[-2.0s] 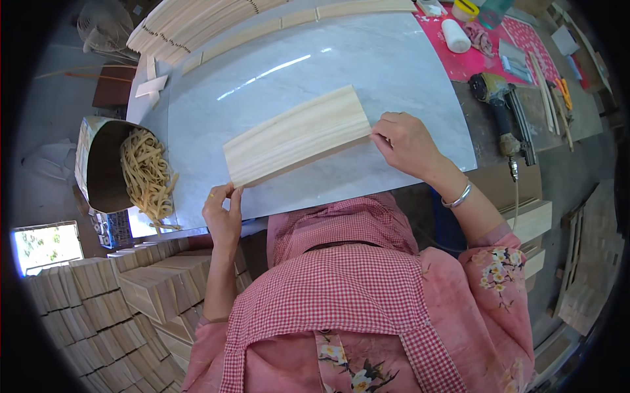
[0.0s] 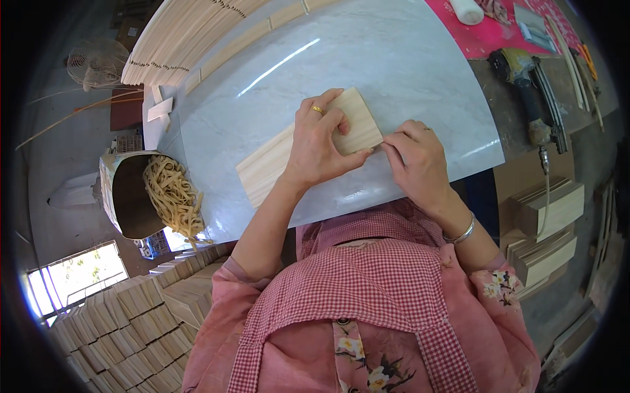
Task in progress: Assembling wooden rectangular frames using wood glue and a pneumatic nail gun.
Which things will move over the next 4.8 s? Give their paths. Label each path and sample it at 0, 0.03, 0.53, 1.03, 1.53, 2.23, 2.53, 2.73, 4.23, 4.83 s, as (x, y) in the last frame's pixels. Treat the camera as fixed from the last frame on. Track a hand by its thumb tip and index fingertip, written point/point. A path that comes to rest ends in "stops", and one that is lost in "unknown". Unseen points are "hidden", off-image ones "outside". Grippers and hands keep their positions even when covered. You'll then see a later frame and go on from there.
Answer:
left hand: (362, 154)/(342, 137) (362, 154)/(342, 137) (361, 153)/(341, 136) (359, 152)/(341, 132) (362, 151)/(344, 130) (367, 146)/(346, 127) (369, 146)/(352, 124) (338, 133)/(321, 109) (347, 165)/(327, 136) (365, 152)/(348, 134)
right hand: (392, 146)/(390, 146) (392, 146)/(390, 147) (389, 147)/(392, 154) (368, 120)/(368, 115) (358, 105)/(358, 97) (414, 136)/(410, 128) (394, 144)/(390, 139) (393, 143)/(389, 138) (372, 108)/(370, 97) (363, 109)/(361, 99)

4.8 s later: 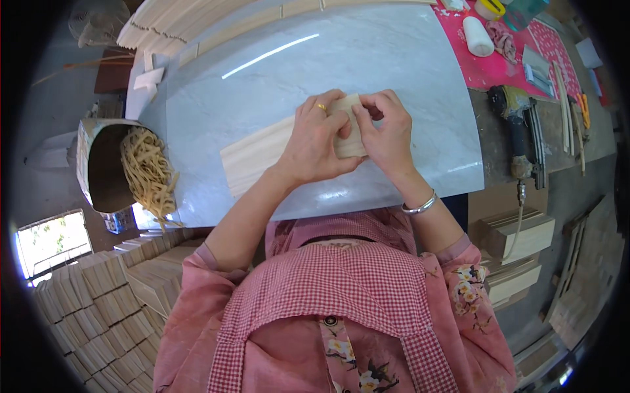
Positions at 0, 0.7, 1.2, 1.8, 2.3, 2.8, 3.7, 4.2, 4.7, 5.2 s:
wooden box with base panel: (295, 145) (280, 144) (287, 143) (289, 144) (290, 143) (290, 145) (290, 147) (289, 148) (259, 155) (283, 125)
yellow and black pneumatic nail gun: (517, 128) (520, 111) (468, 108) (427, 116) (420, 106) (408, 95) (376, 55) (371, 49) (411, 83) (395, 108)
left hand: (352, 157)/(339, 137) (345, 120)/(326, 99) (349, 116)/(329, 90) stops
right hand: (358, 115)/(357, 105) (519, 127)/(528, 117) (458, 120)/(468, 107) (409, 137)/(422, 126) (397, 126)/(415, 119) (387, 112)/(405, 107) (359, 71)/(381, 66) (355, 68)/(380, 62) (391, 98)/(411, 91) (375, 129)/(398, 115)

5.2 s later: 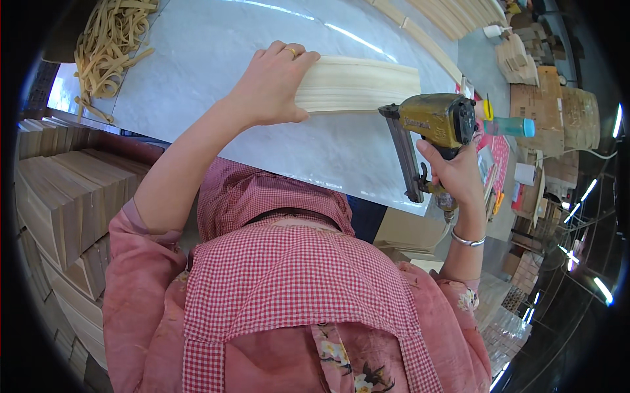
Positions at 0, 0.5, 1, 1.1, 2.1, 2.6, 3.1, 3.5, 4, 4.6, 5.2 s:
wooden box with base panel: (345, 85) (344, 86) (335, 82) (333, 79) (323, 77) (313, 76) (333, 79) (333, 81) (348, 84) (346, 92) (347, 93)
yellow and black pneumatic nail gun: (434, 139) (428, 134) (370, 137) (354, 134) (322, 95) (314, 83) (320, 45) (321, 38) (406, 51) (408, 56) (425, 67)
left hand: (296, 104)/(312, 56) (297, 102)/(315, 54) (290, 113)/(305, 60) (290, 112)/(306, 58) (298, 114)/(299, 44) (273, 102)/(252, 42) (301, 89)/(278, 63) (300, 94)/(277, 71) (341, 102)/(340, 72) (348, 107)/(352, 81) (348, 109)/(352, 79)
right hand: (420, 143)/(430, 143) (416, 143)/(426, 141) (374, 151)/(387, 135) (360, 152)/(373, 135) (345, 119)/(363, 109) (344, 112)/(362, 96) (356, 75)/(374, 70) (353, 70)/(370, 69) (412, 73)/(425, 82) (407, 82)/(418, 81) (421, 87)/(431, 94)

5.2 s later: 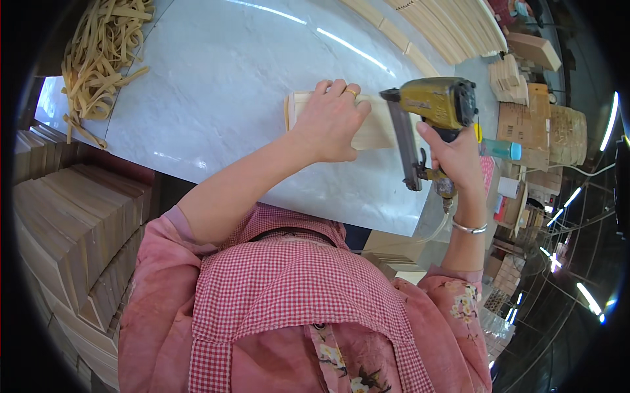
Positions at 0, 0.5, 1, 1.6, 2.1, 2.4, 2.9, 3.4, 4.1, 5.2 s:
wooden box with base panel: (346, 122) (298, 77) (289, 82) (300, 73) hidden (58, 320) (51, 282) (63, 330) stops
yellow and black pneumatic nail gun: (433, 122) (453, 195) (445, 194) (448, 210) stops
pink cloth rag: hidden (466, 156) (466, 156) (466, 156) (466, 156) (466, 156) (466, 156) (466, 156) (470, 151) (346, 166)
left hand: (348, 141)/(354, 111) (259, 76)/(262, 74) (248, 128)/(246, 99) (263, 95)/(256, 83) unknown
right hand: (422, 128)/(429, 132) (444, 207)/(454, 198) (438, 203)/(450, 198) (353, 155)/(361, 137) (323, 154)/(323, 134) (322, 160)/(321, 142) (327, 168)/(327, 149) (425, 144)/(436, 136) (463, 152)/(466, 147) (354, 185)/(355, 177)

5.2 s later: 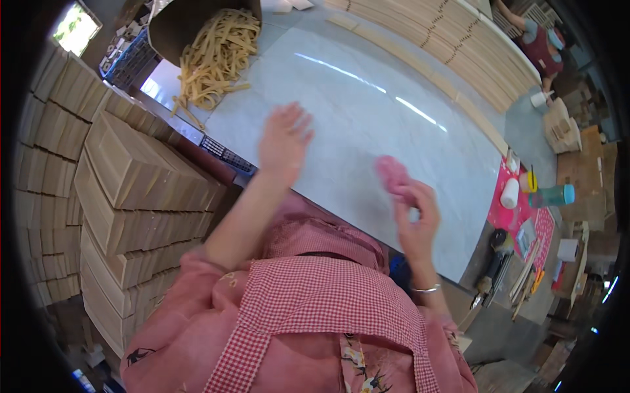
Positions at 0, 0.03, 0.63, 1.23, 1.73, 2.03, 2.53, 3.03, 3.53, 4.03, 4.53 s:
pink cloth rag: (394, 177) (375, 168) (489, 160) (512, 221) stops
grooved wooden strip that folds into a frame: (425, 71) (425, 71) (425, 71) (428, 76) (430, 76) (440, 115) (405, 119) (399, 111) (381, 137) stops
left hand: (283, 118)/(291, 106) (294, 111)/(304, 102) (298, 133)/(305, 128) (285, 122)/(289, 137) (334, 85)/(340, 61) (339, 45)/(353, 38) (301, 96)/(305, 93) (317, 99)/(321, 83) (336, 113)/(336, 99) (339, 116)/(337, 101) (328, 132)/(330, 97)
right hand: (403, 204)/(403, 194) (381, 193)/(382, 180) (486, 172)/(490, 168) (490, 143)/(495, 132) (498, 140)/(499, 137) (521, 198)/(521, 194) (479, 187)/(483, 173) (449, 181)/(444, 173) (377, 164)/(384, 158) (373, 158)/(382, 156) (375, 157)/(382, 155)

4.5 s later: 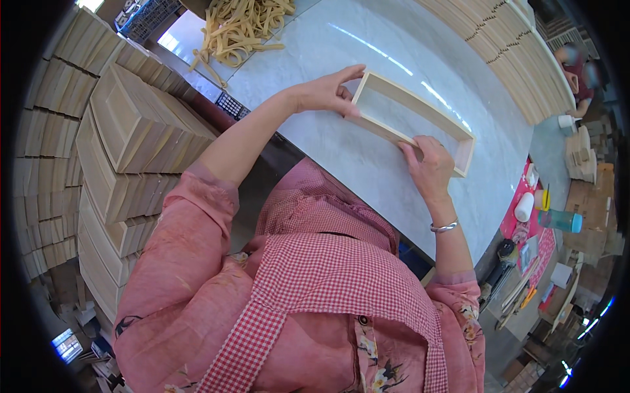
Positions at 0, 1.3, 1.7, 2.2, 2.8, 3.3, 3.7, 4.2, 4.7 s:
grooved wooden strip that folds into a frame: (411, 124) (421, 126) (395, 149) (408, 150) (422, 151) (425, 150) (423, 150) (422, 148) (413, 148)
tan rubber band: hidden hidden hidden (224, 63) (433, 75) (376, 98) (371, 117) (409, 162) (406, 171)
left hand: (361, 109)/(367, 71) (360, 133)/(371, 110) (372, 155)/(381, 141) (381, 155)/(386, 139) (369, 146)/(390, 98) (362, 142)/(381, 86) (362, 140)/(386, 94) (358, 142)/(381, 95) (352, 140)/(377, 92)
right hand: (405, 144)/(414, 143) (338, 86)/(334, 73) (286, 51)/(287, 47) (226, 81)/(234, 77) (435, 76)/(440, 79) (388, 93)/(389, 96) (381, 129)/(384, 130) (427, 206)/(428, 198) (463, 198)/(473, 175)

